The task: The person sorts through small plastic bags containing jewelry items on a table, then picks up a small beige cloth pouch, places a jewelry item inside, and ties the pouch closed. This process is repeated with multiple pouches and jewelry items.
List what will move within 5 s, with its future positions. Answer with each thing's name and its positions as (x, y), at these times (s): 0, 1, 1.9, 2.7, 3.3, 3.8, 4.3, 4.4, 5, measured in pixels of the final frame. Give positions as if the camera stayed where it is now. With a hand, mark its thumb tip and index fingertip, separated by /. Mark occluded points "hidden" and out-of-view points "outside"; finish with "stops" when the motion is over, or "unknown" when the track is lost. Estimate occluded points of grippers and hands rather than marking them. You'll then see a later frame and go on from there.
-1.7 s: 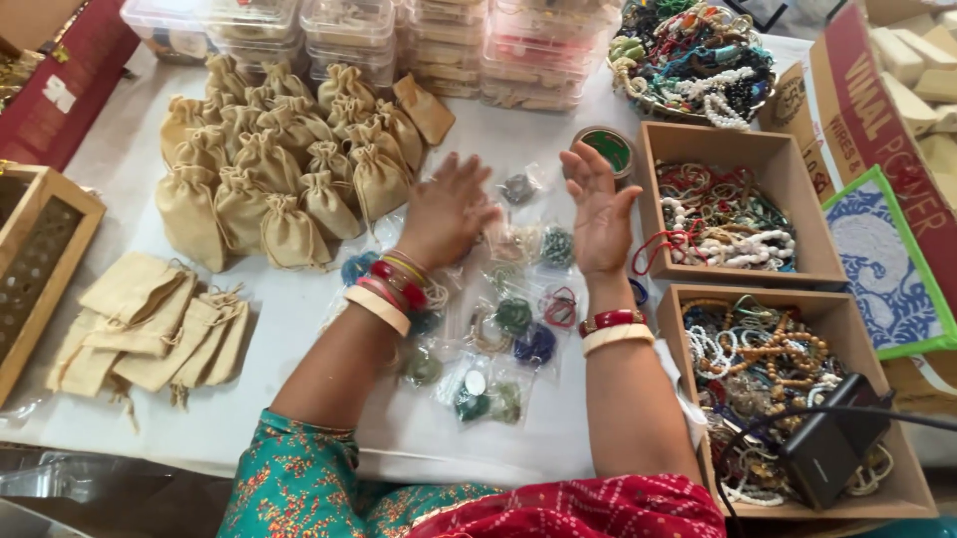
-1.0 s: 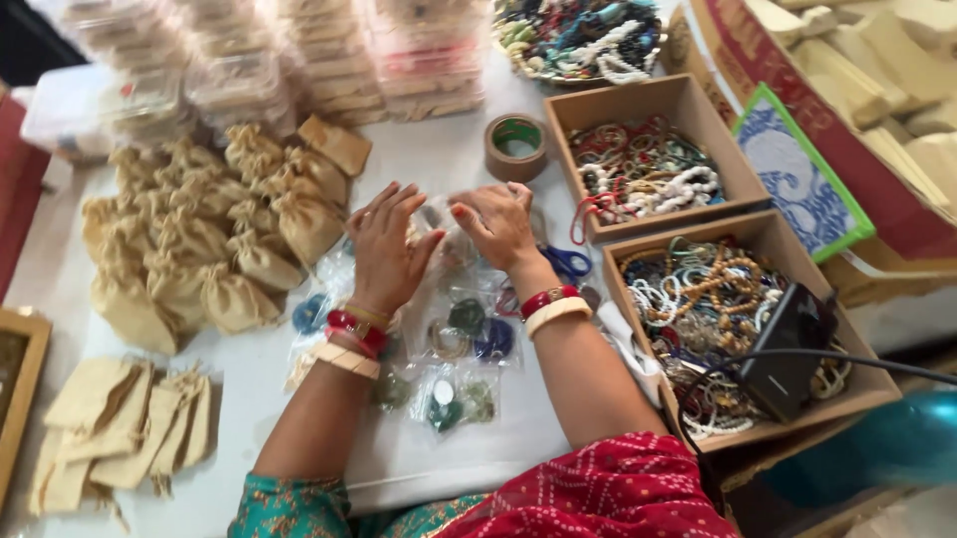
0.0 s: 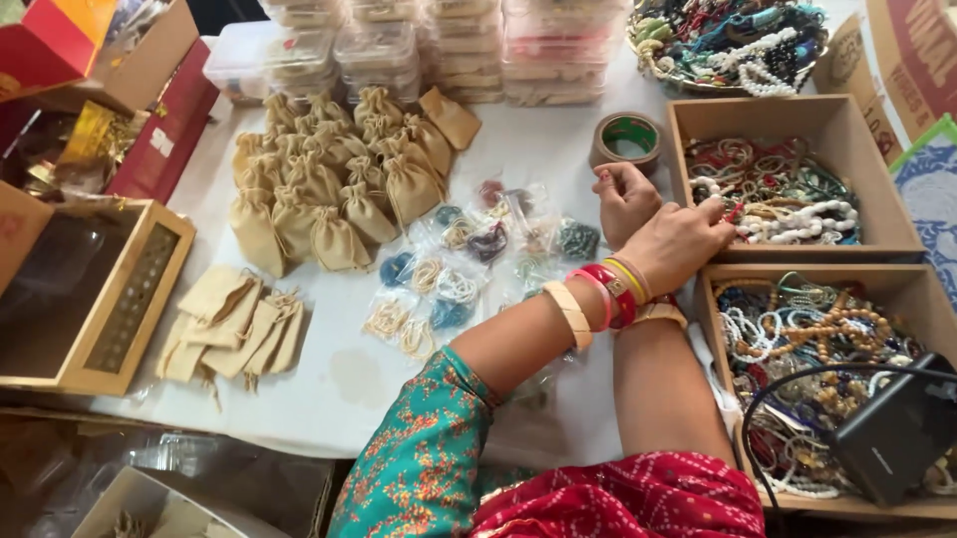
red bead string: (731, 217) (738, 195) (755, 211) stops
beige drawstring pouch: hidden hidden hidden (233, 340) (421, 302) (403, 290) (430, 277) (434, 277) (444, 274)
plastic packet of dark green beads: (577, 239) (577, 239) (577, 239) (577, 239) (577, 239) (577, 239) (577, 239) (583, 256) (552, 233)
left hand: (718, 238)/(720, 232) (803, 126)/(815, 120) (424, 133)/(419, 137) (223, 322)/(211, 323) (432, 260)/(432, 262) (406, 310)/(403, 258) (448, 309)/(441, 240) (452, 308)/(442, 235) (470, 305)/(428, 221)
right hand: (603, 169)/(600, 167) (600, 172)/(608, 174) (604, 180)/(598, 181) (623, 192)/(619, 193) (423, 295)/(404, 280) (436, 315)/(423, 304) (553, 248)/(528, 225) (565, 268)/(534, 234) (538, 236)/(544, 226)

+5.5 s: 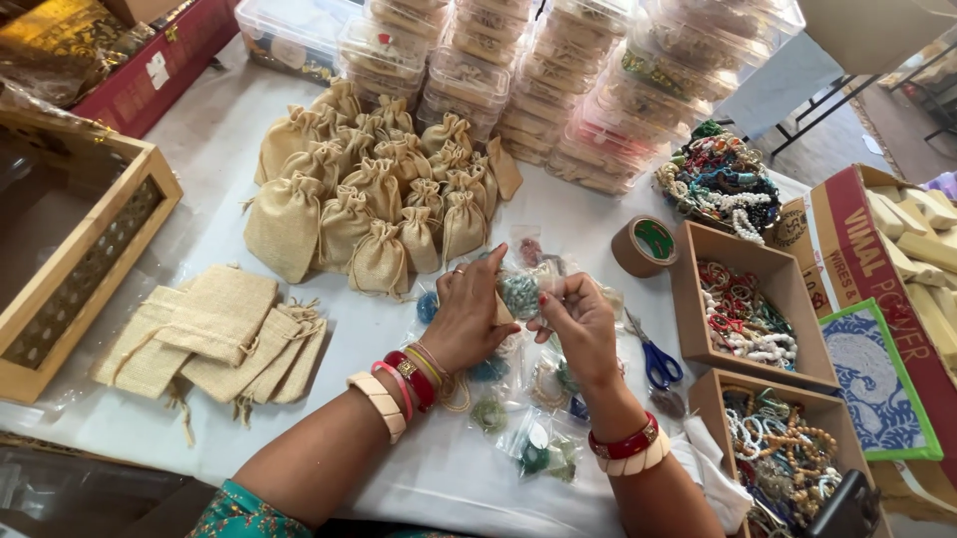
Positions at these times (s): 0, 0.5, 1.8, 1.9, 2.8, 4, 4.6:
beige drawstring pouch: (501, 308) hidden (444, 352) (455, 346) (454, 346) (475, 274) (420, 286)
left hand: (518, 334)/(501, 246) (516, 344)/(512, 253) (516, 346)/(523, 306) (520, 336)/(529, 295) (519, 338)/(533, 322) (453, 256)/(450, 259) (452, 297)/(451, 273)
right hand: (545, 295)/(550, 295) (520, 309)/(529, 294) (522, 314)/(528, 308) (525, 318)/(536, 306) (540, 338)/(533, 315) (589, 277)/(583, 282) (592, 295)/(576, 281)

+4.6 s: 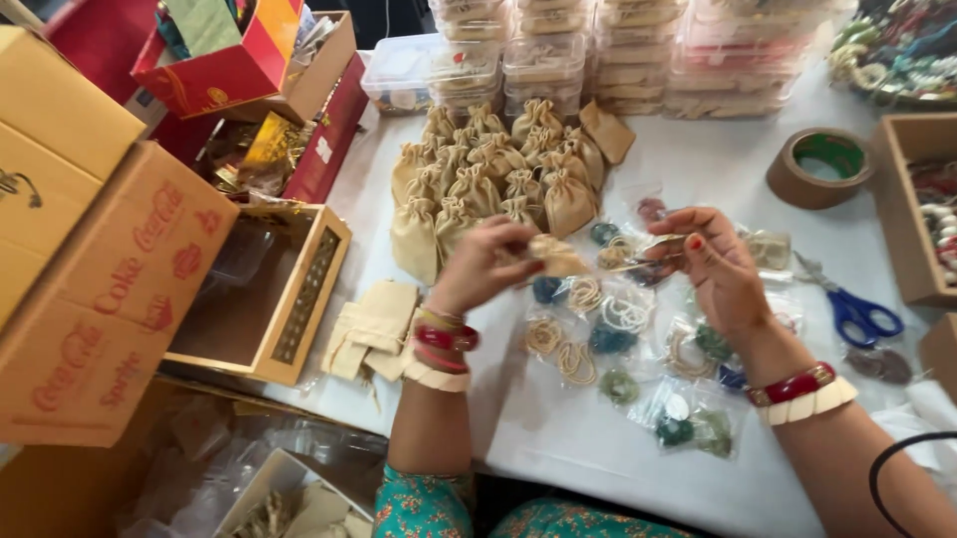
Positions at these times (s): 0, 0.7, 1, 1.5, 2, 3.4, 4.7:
beige drawstring pouch: (556, 257) (429, 267) stops
beige drawstring pouch: (383, 315) (383, 315) (390, 315) (492, 262) (668, 211) (571, 230) hidden
left hand: (543, 264)/(540, 241) (405, 279)/(394, 265) (404, 329)/(380, 318) (476, 242)/(470, 240) (644, 254)/(644, 219) (580, 243)/(572, 187) (610, 271)/(619, 214)
right hand: (695, 234)/(677, 222) (725, 227)/(688, 221) (715, 228)/(686, 229) (675, 251)/(667, 242) (638, 252)/(651, 234) (625, 260)/(631, 227) (625, 254)/(642, 223)

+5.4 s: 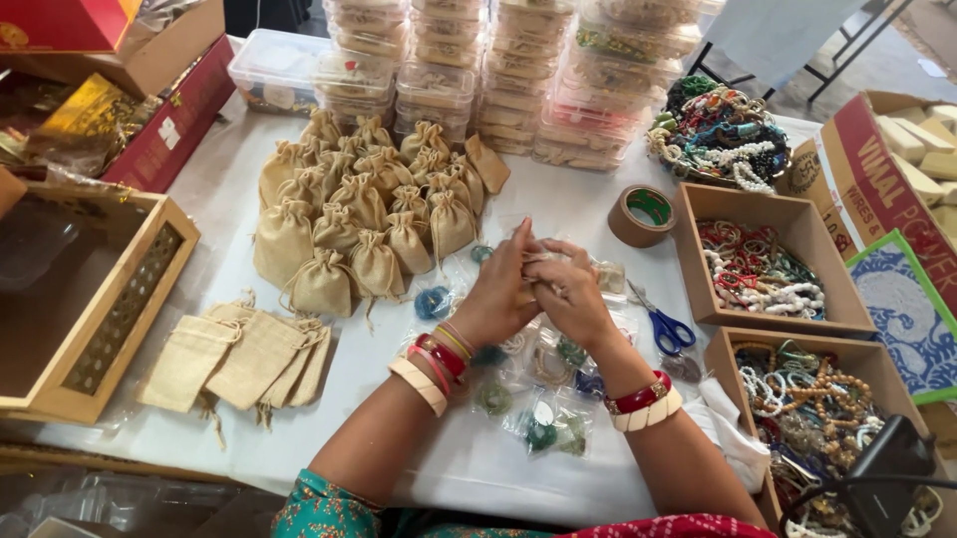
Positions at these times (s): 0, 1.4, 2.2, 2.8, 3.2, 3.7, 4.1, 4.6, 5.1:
beige drawstring pouch: hidden (537, 240) (446, 228) (266, 279) (258, 260) stops
beige drawstring pouch: (188, 362) (188, 362) (188, 362) (223, 361) (244, 360) (247, 335) (510, 272) (509, 267) (509, 279)
left hand: (539, 298)/(523, 218) (448, 221)/(455, 233) (444, 218)/(430, 199) (257, 258)/(246, 231) (242, 325)/(224, 313) (260, 296)/(242, 293) (535, 290)/(526, 280) (495, 276)/(495, 272) (499, 290)/(490, 282)
right hand: (540, 289)/(525, 267) (596, 240)/(589, 242) (567, 252)/(560, 241) (565, 258)/(558, 254) (559, 260)/(553, 254) (553, 265)/(549, 259) (543, 273)/(529, 269) (509, 288)/(512, 279) (524, 274)/(524, 260)

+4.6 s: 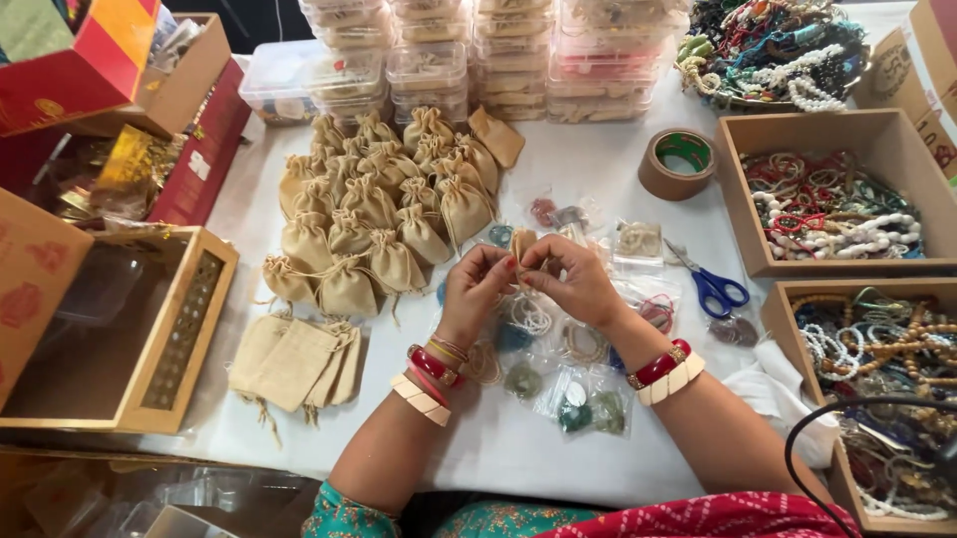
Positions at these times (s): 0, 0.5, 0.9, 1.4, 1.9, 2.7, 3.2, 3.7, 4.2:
beige drawstring pouch: (523, 251) (517, 265) (502, 268) (469, 255) (484, 258) (483, 272) (493, 262) (507, 288) (506, 262)
plastic packet of pale beads: hidden hidden hidden (543, 289) (528, 246) (505, 275) hidden hidden hidden
left hand: (509, 263)/(510, 258) (511, 279)/(502, 272) (521, 291)/(504, 235) (495, 272)/(465, 220) (508, 275)/(479, 224) (507, 287)/(490, 236) (513, 283)/(497, 241) (513, 262)/(517, 250) (494, 254)/(497, 239)
right hand: (524, 275)/(527, 265) (539, 258)/(537, 243) (535, 256)/(529, 243) (546, 291)/(552, 286) (536, 256)/(537, 224) (505, 294)/(495, 268) (506, 288)/(499, 269) (528, 262)/(522, 244) (547, 248)/(549, 237)

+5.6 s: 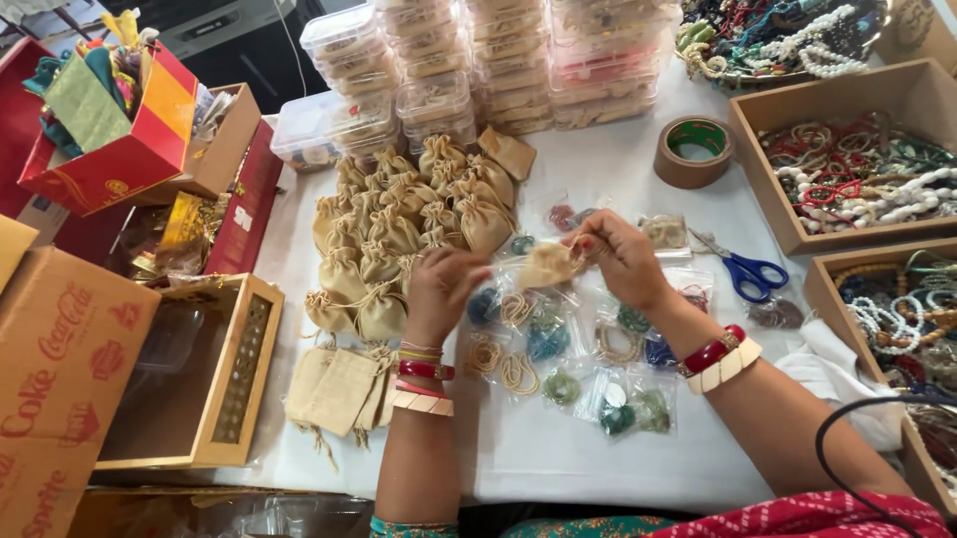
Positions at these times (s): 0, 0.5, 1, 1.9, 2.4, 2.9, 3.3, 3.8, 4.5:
beige drawstring pouch: (547, 266) (526, 281) (522, 280) (550, 279) (449, 280) (424, 321) stops
beige drawstring pouch: (342, 392) (342, 392) (342, 392) (342, 392) (342, 392) (342, 392) (342, 392) (342, 387) (544, 277)
left hand: (489, 273)/(480, 259) (538, 292)/(526, 254) (532, 287)/(523, 258) (508, 288)/(494, 253) (452, 279)/(441, 254) (403, 298)/(378, 271) (350, 351)/(329, 347) (335, 374)/(321, 352) (525, 259)/(514, 243)
right hand: (584, 234)/(585, 236) (559, 282)/(546, 262) (557, 297)/(544, 282) (586, 242)/(575, 247) (575, 253)/(564, 243) (576, 261)/(567, 252) (594, 242)/(591, 244) (594, 241)/(594, 244) (579, 257)/(584, 234)

